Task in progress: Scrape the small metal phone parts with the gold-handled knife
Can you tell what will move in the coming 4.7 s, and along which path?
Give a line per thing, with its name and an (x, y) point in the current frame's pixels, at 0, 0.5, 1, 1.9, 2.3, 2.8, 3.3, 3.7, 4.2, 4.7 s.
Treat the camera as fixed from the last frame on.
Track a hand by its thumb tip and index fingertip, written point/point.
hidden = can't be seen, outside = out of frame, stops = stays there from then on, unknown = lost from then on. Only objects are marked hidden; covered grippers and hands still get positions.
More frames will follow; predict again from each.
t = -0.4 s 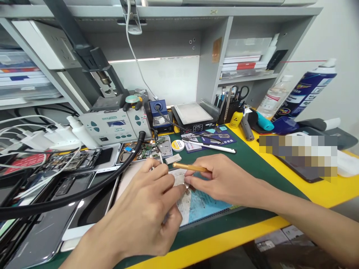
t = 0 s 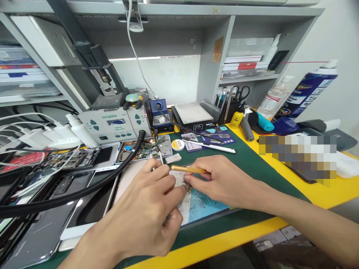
gold-handled precision knife: (191, 170) (189, 171) (188, 171) (187, 171) (194, 161) (197, 155) stops
left hand: (175, 203)/(186, 201) (175, 204)/(187, 201) (177, 211)/(187, 206) (176, 212)/(183, 209) (175, 181)/(176, 179) (175, 179)/(180, 176) (175, 181)/(179, 181) (174, 184)/(178, 187) stops
right hand: (189, 176)/(207, 182) (188, 176)/(204, 183) (187, 175)/(206, 183) (188, 176)/(208, 181) (188, 168)/(208, 177) (192, 163)/(211, 174) stops

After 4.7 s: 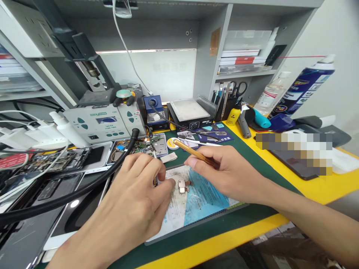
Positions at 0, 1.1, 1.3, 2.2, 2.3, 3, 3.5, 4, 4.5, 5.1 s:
left hand: (169, 186)/(173, 189) (170, 187)/(173, 189) (169, 187)/(173, 189) (169, 184)/(173, 185) (168, 183)/(171, 186) (167, 185)/(173, 187) (166, 186)/(168, 191) (169, 186)/(169, 190) (172, 191)/(182, 189) (175, 189)/(178, 189)

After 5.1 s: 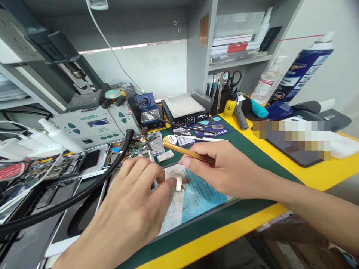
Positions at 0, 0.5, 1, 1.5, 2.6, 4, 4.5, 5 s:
gold-handled precision knife: (187, 152) (185, 155) (185, 156) (180, 164) stops
right hand: (185, 161)/(205, 171) (185, 164)/(208, 171) (184, 164)/(200, 174) (190, 180)/(205, 178) (187, 177)/(199, 182) (187, 176)/(203, 178) (185, 177)/(203, 178) (185, 177)/(201, 180)

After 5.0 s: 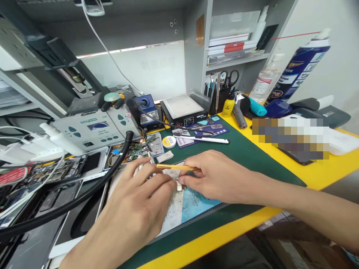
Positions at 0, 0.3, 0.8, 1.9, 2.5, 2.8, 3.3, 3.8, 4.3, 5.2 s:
gold-handled precision knife: (179, 167) (179, 167) (179, 167) (180, 166) (203, 140) (198, 147) (196, 151) (195, 153) (197, 149) (204, 146)
left hand: (173, 189)/(178, 189) (173, 189)/(181, 188) (172, 189)/(178, 191) (171, 190)/(176, 189) (171, 189)/(168, 196) (170, 189)/(171, 192) stops
right hand: (184, 177)/(200, 180) (185, 177)/(200, 180) (185, 178)/(201, 180) (185, 177)/(200, 179) (189, 140)/(184, 164) (176, 159)/(185, 174) (176, 164)/(188, 179) (176, 166)/(191, 182) (176, 161)/(185, 175) (181, 155)/(180, 164)

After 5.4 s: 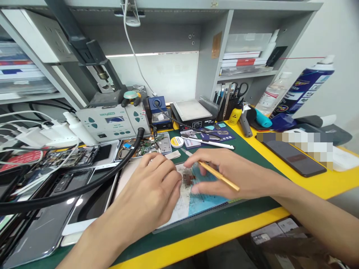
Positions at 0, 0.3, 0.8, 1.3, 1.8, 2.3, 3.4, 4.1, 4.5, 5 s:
gold-handled precision knife: (212, 170) (210, 179) (214, 176) (209, 183) (206, 187) (206, 187) (208, 182) (213, 176) (213, 177) (210, 179)
left hand: (180, 182)/(180, 185) (180, 181)/(180, 184) (178, 177)/(180, 182) (176, 177)/(179, 184) (177, 178)/(176, 187) (178, 180)/(177, 188) (170, 175)/(179, 167) (176, 175)/(184, 169) (175, 175)/(184, 173) (175, 176)/(183, 173)
right hand: (194, 188)/(186, 171) (194, 189)/(185, 178) (195, 178)/(187, 174) (191, 179)/(183, 177) (191, 181)/(183, 181) (191, 181)/(184, 182) (193, 176)/(187, 177) (194, 172)/(192, 171) (194, 173)/(192, 171) (195, 172)/(188, 173)

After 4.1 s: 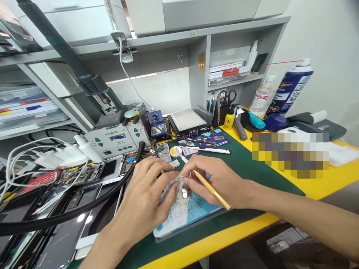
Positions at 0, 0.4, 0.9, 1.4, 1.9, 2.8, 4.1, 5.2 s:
gold-handled precision knife: (205, 182) (205, 183) (201, 186) (201, 190) (201, 189) (208, 179) (209, 178) (209, 176)
left hand: (173, 184)/(180, 177) (172, 184)/(179, 182) (172, 185)/(179, 182) (174, 186)/(179, 185) (175, 185)/(178, 185) (172, 182)/(178, 181) (177, 185)/(182, 185) (173, 184)/(180, 184)
right hand: (189, 180)/(185, 179) (188, 181)/(185, 179) (188, 180)/(182, 181) (189, 182)/(182, 184) (189, 181)/(183, 180) (186, 183)/(186, 177) (190, 188)/(186, 179) (188, 185)/(185, 177)

